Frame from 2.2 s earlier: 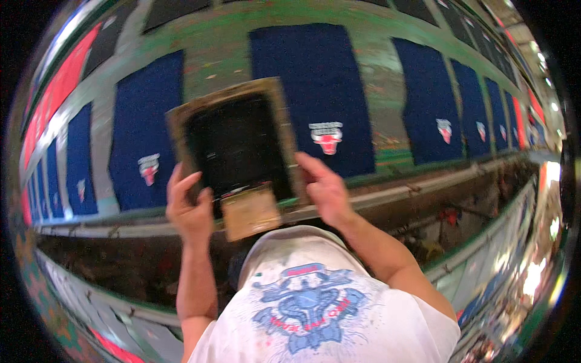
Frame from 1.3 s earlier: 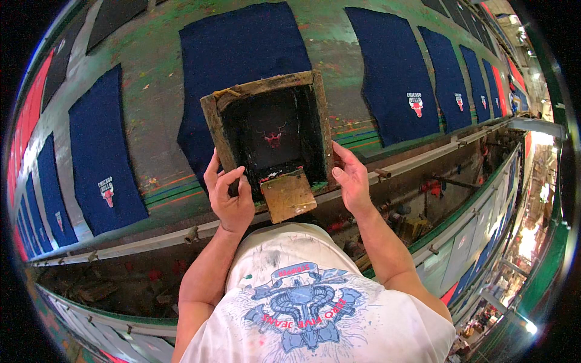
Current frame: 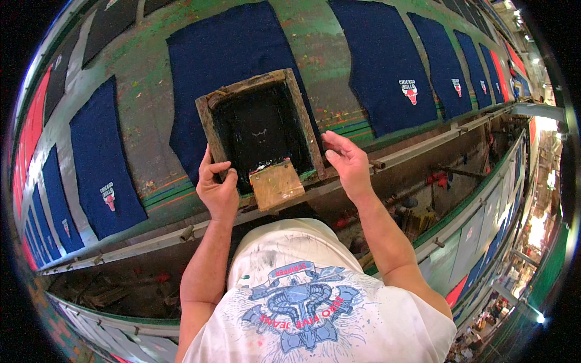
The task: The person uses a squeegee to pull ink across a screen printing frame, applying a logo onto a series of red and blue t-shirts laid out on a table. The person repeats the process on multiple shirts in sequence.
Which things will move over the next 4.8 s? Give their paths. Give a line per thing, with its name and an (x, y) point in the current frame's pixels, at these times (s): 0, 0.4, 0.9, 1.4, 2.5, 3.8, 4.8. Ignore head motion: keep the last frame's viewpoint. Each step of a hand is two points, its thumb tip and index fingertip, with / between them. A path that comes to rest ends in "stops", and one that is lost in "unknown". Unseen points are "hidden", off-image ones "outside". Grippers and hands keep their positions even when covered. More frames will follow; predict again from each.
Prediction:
wooden screen printing frame: (261, 136) (259, 132) (260, 133) (262, 136) (258, 132) (160, 215) (277, 176)
wooden squeegee: (277, 185) (277, 185) (271, 178) (256, 109) (276, 182) (192, 264) (297, 235)
left hand: (230, 169)/(227, 166) (230, 166)/(229, 165) (232, 163)/(223, 149) (220, 164)/(219, 143) (227, 164)/(224, 147) (138, 249)/(142, 245) (229, 226)/(218, 216)
right hand: (325, 153)/(325, 133) (328, 161)/(325, 141) (287, 191)/(272, 182) (272, 108)/(256, 102) (305, 154)/(314, 123) (223, 248)/(194, 197) (354, 211)/(336, 158)

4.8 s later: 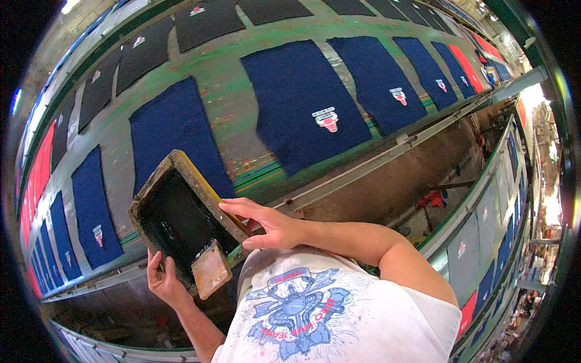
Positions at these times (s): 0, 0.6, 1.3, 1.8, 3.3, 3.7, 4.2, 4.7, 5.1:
wooden screen printing frame: (188, 222) (203, 194) (276, 139) (324, 129) stops
wooden squeegee: (211, 270) (225, 247) (299, 190) (345, 169) (343, 166) (342, 164) (340, 156) (319, 109) (337, 147)
left hand: (168, 261)/(159, 253) (184, 242)/(173, 228) (250, 187)/(243, 166) (307, 162)/(307, 149) (307, 156)/(306, 150) (305, 155)/(305, 150) (307, 153)/(296, 137) (303, 152)/(299, 137) (303, 151)/(298, 136)
right hand: (244, 249)/(221, 204) (265, 219)/(246, 177) (336, 156)/(322, 135) (372, 144)/(363, 127) (373, 146)/(370, 128) (364, 170)/(358, 153) (358, 150)/(346, 148) (333, 107)/(320, 103) (348, 152)/(337, 147)

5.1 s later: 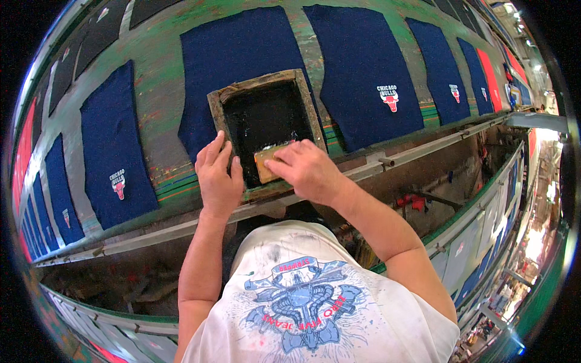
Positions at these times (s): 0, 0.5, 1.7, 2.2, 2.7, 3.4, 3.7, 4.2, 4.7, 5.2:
wooden screen printing frame: (267, 134) (266, 132) (184, 215) (187, 203) (251, 155) (385, 107) stops
wooden squeegee: (274, 162) (284, 180) (216, 265) (213, 255) (271, 219) (400, 146) stops
left hand: (232, 160)/(228, 142) (236, 161)/(229, 140) (156, 259)/(158, 253) (167, 240)/(158, 235) (205, 208)/(191, 190) (362, 128)/(366, 117) (362, 127)/(364, 119) (359, 127)/(359, 121) (361, 128)/(365, 123) (362, 129)/(365, 125)
right hand: (286, 172)/(272, 163) (302, 174)/(306, 144) (253, 242)/(218, 193) (252, 239)/(226, 188) (319, 191)/(306, 144) (420, 128)/(413, 108) (415, 128)/(411, 109) stops

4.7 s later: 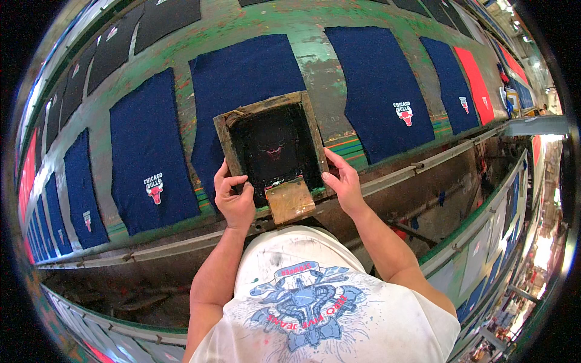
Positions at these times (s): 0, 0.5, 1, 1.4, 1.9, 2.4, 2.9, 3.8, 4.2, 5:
wooden squeegee: (290, 201) (289, 201) (291, 202) (290, 201) (289, 200) (289, 200) (288, 200) (287, 198) (287, 198) (281, 191)
left hand: (246, 183)/(245, 179) (246, 184)/(244, 181) (248, 184)/(246, 182) (247, 183)/(245, 182) (246, 183)/(245, 180) (247, 185)/(245, 183) (245, 184)/(244, 183) (242, 185)/(239, 181) (242, 183)/(233, 163) (248, 180)/(239, 159)
right hand: (322, 175)/(324, 150) (321, 176)/(323, 151) (323, 176)/(324, 150) (322, 176)/(324, 153) (327, 169)/(325, 152) (327, 171)/(325, 154) (325, 171)/(323, 153) (321, 171)/(320, 152) (321, 168)/(321, 151) (299, 200)/(286, 191)

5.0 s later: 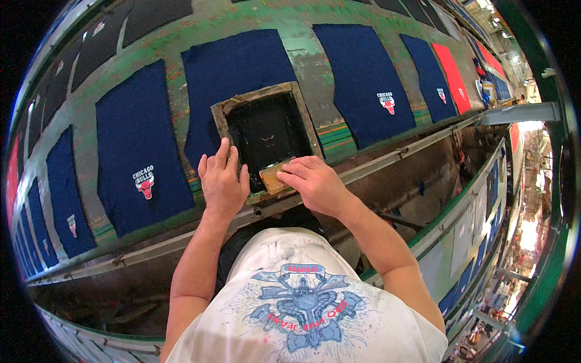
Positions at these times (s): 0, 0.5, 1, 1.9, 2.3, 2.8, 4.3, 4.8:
wooden screen printing frame: (268, 142) (267, 144) (266, 143) (260, 141) (168, 197) (160, 211) (386, 107) (385, 109)
wooden squeegee: (277, 177) (262, 122) (274, 171) (280, 188) (197, 253) (193, 261) (404, 141) (402, 141)
left hand: (243, 169)/(234, 148) (238, 164)/(231, 148) (236, 166)/(229, 150) (225, 171)/(224, 160) (129, 241)/(126, 230) (140, 251)/(138, 250) (374, 131)/(381, 122) (372, 130)/(376, 125)
right hand: (296, 185)/(283, 176) (280, 119)/(265, 115) (285, 179)/(274, 171) (306, 187)/(314, 145) (258, 255)/(223, 215) (246, 262)/(208, 231) (418, 137)/(413, 121) (418, 137)/(411, 121)

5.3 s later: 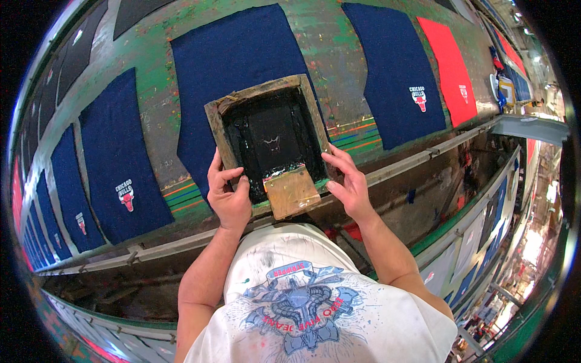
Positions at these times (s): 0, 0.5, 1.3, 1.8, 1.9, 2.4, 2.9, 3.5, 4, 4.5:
wooden screen printing frame: (269, 143) (269, 144) (270, 144) (268, 147) (268, 148) (273, 148) (272, 149) (272, 148) (269, 150) (219, 170)
wooden squeegee: (291, 191) (290, 191) (284, 180) (310, 117) (310, 113) (257, 144) (260, 118) (278, 183) (288, 196) (247, 228)
left hand: (242, 177)/(241, 171) (241, 176)/(241, 173) (242, 172)/(234, 154) (240, 175)/(238, 153) (240, 176)/(238, 153) (235, 174)/(235, 155) (230, 175)/(228, 158) (233, 173)/(228, 156) (238, 177)/(226, 155) (189, 214)/(180, 204)
right hand: (327, 186)/(324, 155) (327, 185)/(326, 154) (302, 188)/(290, 173) (309, 131)/(314, 117) (305, 126)/(310, 111) (277, 140)/(256, 140) (281, 119)/(261, 114) (292, 189)/(277, 182) (314, 183)/(320, 147) (299, 231)/(288, 198)

